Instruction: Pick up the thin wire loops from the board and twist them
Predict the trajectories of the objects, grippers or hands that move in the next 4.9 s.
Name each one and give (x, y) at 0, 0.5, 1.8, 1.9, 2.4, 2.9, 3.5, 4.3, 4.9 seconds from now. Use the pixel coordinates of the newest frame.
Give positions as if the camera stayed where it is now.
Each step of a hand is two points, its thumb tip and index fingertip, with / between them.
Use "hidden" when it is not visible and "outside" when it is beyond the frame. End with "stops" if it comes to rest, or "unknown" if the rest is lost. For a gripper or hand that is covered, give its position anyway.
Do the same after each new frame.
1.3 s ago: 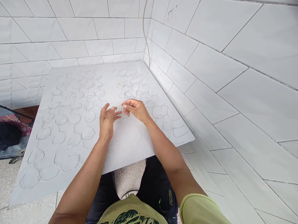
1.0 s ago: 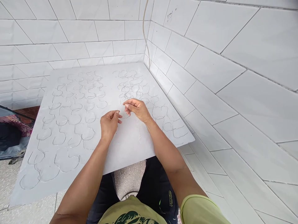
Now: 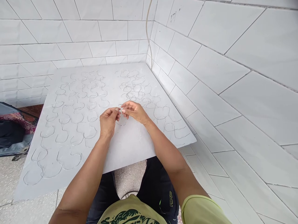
thin wire loop: (122, 118) (121, 121) (123, 113) (123, 113) (123, 112) (119, 114) (104, 115) stops
left hand: (119, 109)/(120, 110) (121, 112)/(122, 115) (117, 109)/(120, 111) (118, 110)/(120, 113) (117, 112)/(119, 114) (154, 139)/(150, 142) (144, 135)/(143, 137) (146, 135)/(144, 137) (148, 137)/(145, 142)
right hand: (122, 111)/(122, 109) (126, 109)/(124, 112) (127, 106)/(129, 110) (127, 106)/(129, 110) (128, 105)/(129, 108) (122, 109)/(124, 112) (109, 111)/(111, 113) (131, 103)/(130, 107) (115, 116)/(114, 116)

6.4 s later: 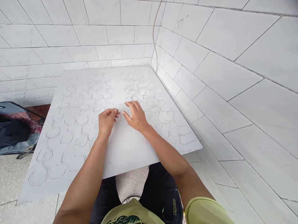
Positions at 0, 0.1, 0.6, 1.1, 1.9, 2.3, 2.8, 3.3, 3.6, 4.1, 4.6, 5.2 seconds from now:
thin wire loop: (117, 114) (120, 114) (122, 114) (123, 115) (125, 116) (127, 116) (129, 117) (126, 114) (125, 108) (126, 106) (124, 107) (124, 109)
left hand: (118, 110)/(119, 111) (120, 110)/(121, 112) (123, 111)/(124, 113) (123, 111)/(124, 112) (125, 111)/(126, 113) (126, 111)/(127, 113) (125, 116)/(124, 113) (121, 113)/(122, 111) (123, 113)/(120, 110) (125, 118)/(127, 118) (121, 114)/(123, 116) (119, 113)/(120, 113)
right hand: (123, 112)/(123, 104) (126, 108)/(125, 100) (130, 108)/(124, 109) (128, 109)/(122, 109) (128, 109)/(125, 108) (131, 109)/(128, 109) (131, 106)/(130, 105) (127, 109)/(131, 114) (128, 108)/(129, 112) (130, 106)/(130, 111) (131, 104)/(128, 110) (126, 111)/(129, 115)

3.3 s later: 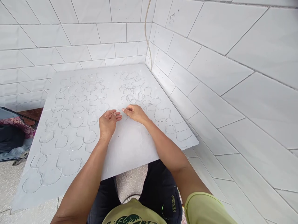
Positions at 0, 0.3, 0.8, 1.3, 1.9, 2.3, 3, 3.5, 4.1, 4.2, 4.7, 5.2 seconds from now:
thin wire loop: (122, 114) (120, 109) (121, 106) (119, 108) (119, 109) (116, 118) (116, 121) (114, 120) (113, 123) (113, 123) (113, 118) (108, 118)
left hand: (116, 114)/(117, 112) (118, 114)/(115, 111) (121, 118)/(123, 118) (116, 114)/(118, 116) (114, 114)/(115, 114) (113, 109)/(114, 109) (112, 110)/(114, 109) (109, 110)/(110, 109) (108, 110)/(110, 111) (108, 110)/(110, 111) (96, 107)/(98, 107) (139, 131)/(139, 122)
right hand: (122, 110)/(126, 114) (123, 108)/(124, 112) (125, 106)/(125, 111) (125, 104)/(123, 110) (121, 111)/(124, 115) (119, 115)/(123, 120) (118, 116)/(120, 119) (118, 116)/(118, 119) (117, 120)/(121, 125) (117, 120)/(120, 124) (118, 116)/(121, 121) (112, 117)/(116, 122)

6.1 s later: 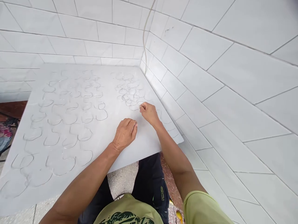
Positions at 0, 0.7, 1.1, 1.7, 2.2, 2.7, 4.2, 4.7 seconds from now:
thin wire loop: (134, 106) (134, 106) (134, 106) (134, 106) (134, 106) (121, 96) (155, 98) (142, 101)
left hand: (136, 126)/(137, 124) (132, 124)/(134, 125) (132, 126)/(133, 128) (132, 127)/(134, 128) (133, 126)/(134, 127) (132, 127)/(134, 129) (133, 122)/(134, 125) (120, 112)/(118, 104)
right hand: (141, 106)/(141, 110) (129, 104)/(128, 104) (117, 101)/(120, 100) (126, 101)/(126, 101) (129, 102)/(127, 104) (121, 100)/(122, 101) (151, 89)/(149, 93) (125, 110)/(124, 112)

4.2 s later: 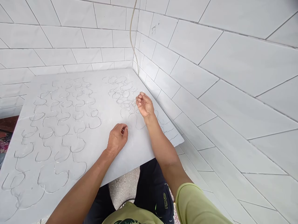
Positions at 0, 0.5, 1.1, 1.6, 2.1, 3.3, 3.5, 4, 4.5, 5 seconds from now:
thin wire loop: (134, 107) (114, 118) (109, 111) (103, 117) (106, 119) (119, 116) (120, 117) (114, 113) (113, 117) (113, 118)
left hand: (127, 128)/(128, 131) (111, 119)/(108, 111) (97, 115)/(106, 120) (91, 115)/(98, 123) (99, 117)/(101, 120) (117, 123)/(121, 122) (116, 124)/(121, 122) (108, 116)/(112, 119) (110, 117)/(113, 122) (114, 119)/(116, 126)
right hand: (141, 91)/(141, 96) (115, 117)/(115, 119) (118, 108)/(122, 115) (113, 119)/(114, 120) (116, 121)/(118, 124) (125, 106)/(120, 111) (123, 115)/(122, 117) (120, 114)/(121, 116) (117, 117)/(119, 122) (116, 116)/(118, 119)

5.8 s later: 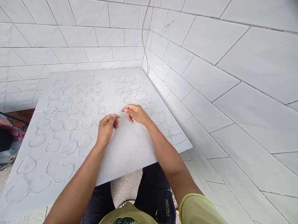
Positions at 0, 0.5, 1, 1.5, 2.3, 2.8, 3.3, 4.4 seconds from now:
thin wire loop: (120, 114) (119, 115) (118, 115) (117, 120) (117, 121) (118, 119) (117, 120) (116, 120)
left hand: (117, 114)/(120, 118) (117, 115)/(120, 119) (115, 114)/(119, 119) (116, 116)/(117, 121) (115, 116)/(116, 122) (118, 119)/(119, 119) (115, 122)/(116, 121) (113, 115)/(114, 116)
right hand: (125, 110)/(123, 113) (123, 112)/(123, 116) (123, 112)/(122, 116) (120, 118)/(120, 124) (119, 118)/(122, 123) (121, 114)/(121, 119) (119, 116)/(118, 121) (120, 117)/(118, 121)

